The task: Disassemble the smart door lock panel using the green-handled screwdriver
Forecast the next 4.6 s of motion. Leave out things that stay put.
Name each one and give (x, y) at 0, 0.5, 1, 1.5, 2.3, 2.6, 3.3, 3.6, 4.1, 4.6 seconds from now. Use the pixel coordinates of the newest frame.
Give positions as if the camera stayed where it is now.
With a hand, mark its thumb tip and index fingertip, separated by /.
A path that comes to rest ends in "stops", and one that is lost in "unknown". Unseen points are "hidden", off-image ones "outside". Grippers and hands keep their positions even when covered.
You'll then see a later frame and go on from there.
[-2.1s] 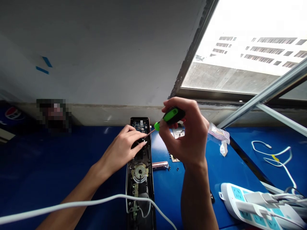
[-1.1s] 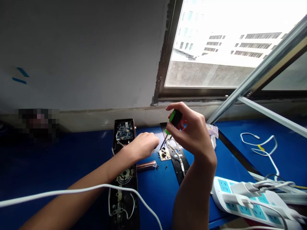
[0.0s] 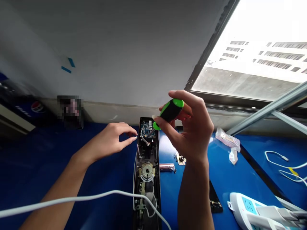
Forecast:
green and black screwdriver: (166, 115) (146, 118) (145, 116) (149, 121) (149, 126) (149, 125) (151, 126) (152, 125) (154, 123) (185, 119)
left hand: (136, 137)/(138, 136) (135, 139)/(141, 138) (137, 134)/(142, 132) (139, 136)/(144, 134) (140, 138)/(143, 137) (140, 138)/(144, 137) (139, 138)/(143, 137) (139, 137)/(144, 136) (139, 136)/(143, 136) (151, 143)/(151, 144)
right hand: (158, 118)/(169, 98) (143, 121)/(143, 104) (141, 119)/(142, 104) (142, 120)/(141, 116) (145, 130)/(139, 115) (147, 128)/(139, 114) (152, 125)/(142, 114) (152, 127)/(142, 111) (153, 125)/(146, 111) (180, 122)/(185, 102)

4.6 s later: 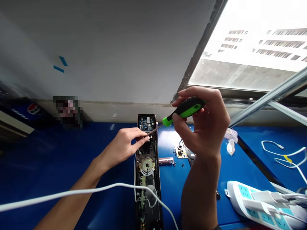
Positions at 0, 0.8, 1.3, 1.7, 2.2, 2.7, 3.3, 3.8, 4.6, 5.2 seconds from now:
green and black screwdriver: (178, 114) (217, 134) (214, 132) (206, 129) (173, 140) (166, 167) (163, 169) stops
left hand: (149, 139)/(149, 140) (174, 145)/(176, 151) (172, 146)/(174, 150) (176, 138)/(180, 140) (155, 144)/(158, 142) (153, 148)/(155, 145) (149, 144)/(151, 142) (139, 137)/(143, 133) (137, 136)/(141, 139) (140, 135)/(145, 136)
right hand: (175, 117)/(178, 96) (216, 136)/(212, 125) (213, 134)/(208, 125) (204, 131)/(202, 122) (174, 142)/(175, 138) (161, 165)/(161, 158) (161, 160)/(163, 151) (150, 146)/(146, 140) (151, 148)/(150, 146) (155, 148)/(150, 142)

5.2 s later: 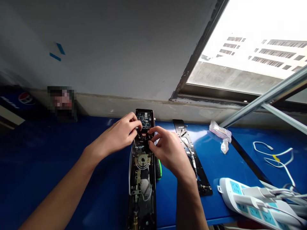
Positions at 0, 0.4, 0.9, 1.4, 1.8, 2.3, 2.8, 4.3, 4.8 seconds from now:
black plastic lock component: (147, 142) (175, 160) (183, 169) (180, 166) (180, 169) stops
small square copper-colored module: (144, 135) (144, 135) (144, 135) (144, 135) (144, 135) (144, 135) (142, 134) (168, 139) (169, 141)
left hand: (136, 129)/(141, 131) (162, 147)/(166, 149) (175, 162)/(176, 164) (174, 158)/(175, 160) (171, 148)/(172, 148) (138, 123)/(140, 122) (140, 127)/(144, 127) (167, 139)/(170, 140) (166, 138)/(169, 140)
right hand: (151, 142)/(147, 136) (182, 158)/(174, 155) (193, 170)/(185, 165) (189, 170)/(181, 162) (186, 161)/(180, 154) (152, 134)/(148, 132) (148, 138)/(143, 136) (164, 141)/(164, 138) (165, 141)/(165, 138)

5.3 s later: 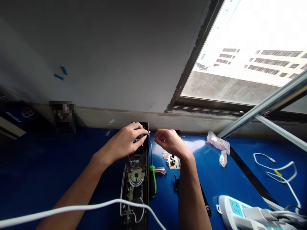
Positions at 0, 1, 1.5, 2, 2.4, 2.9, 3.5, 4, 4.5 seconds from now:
green and black screwdriver: (152, 174) (154, 162) (146, 149) (138, 131) (162, 113) (156, 117) (158, 119) (157, 121) (159, 122)
left hand: (146, 138)/(150, 136) (141, 140)/(148, 136) (143, 142)/(153, 142) (136, 129)/(135, 131) (139, 129)/(143, 125) (138, 137)/(150, 134) (143, 141)/(147, 129) (144, 144)/(147, 131) (144, 143)/(147, 132)
right hand: (156, 141)/(156, 142) (152, 140)/(157, 136) (146, 125)/(155, 125) (144, 131)/(147, 127) (163, 110)/(178, 94) (152, 118)/(156, 104) (149, 120)/(151, 108) (154, 123)/(149, 104) (156, 123)/(152, 106)

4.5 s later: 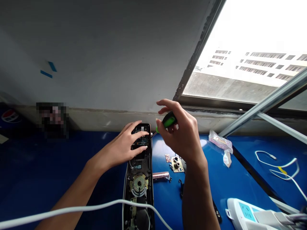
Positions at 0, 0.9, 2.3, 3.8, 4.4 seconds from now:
green and black screwdriver: (166, 123) (183, 121) (167, 123) (197, 142) (185, 128)
left hand: (146, 147)/(149, 134) (150, 140)/(150, 140) (144, 140)/(148, 140) (166, 156)/(168, 162) (150, 138)/(153, 135)
right hand: (161, 124)/(158, 104) (180, 118)/(180, 103) (163, 127)/(160, 103) (194, 139)/(191, 132) (181, 129)/(183, 112)

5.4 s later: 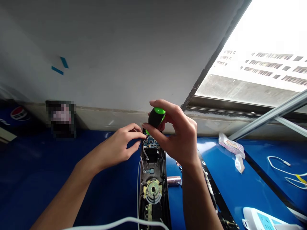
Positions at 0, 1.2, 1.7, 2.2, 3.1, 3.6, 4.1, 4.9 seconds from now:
green and black screwdriver: (154, 120) (160, 126) (162, 128) (162, 127) (164, 126) (165, 126) (194, 122) (219, 150)
left hand: (143, 142)/(149, 139) (145, 151)/(150, 137) (145, 149)/(150, 137) (146, 150)/(151, 138) (146, 150)/(151, 139) (146, 149)/(151, 138) (158, 148)/(156, 144) (181, 162)/(181, 171)
right hand: (149, 122)/(149, 105) (156, 131)/(149, 107) (158, 130)/(148, 107) (156, 130)/(149, 113) (159, 129)/(151, 113) (160, 129)/(154, 109) (190, 125)/(191, 106) (218, 150)/(211, 138)

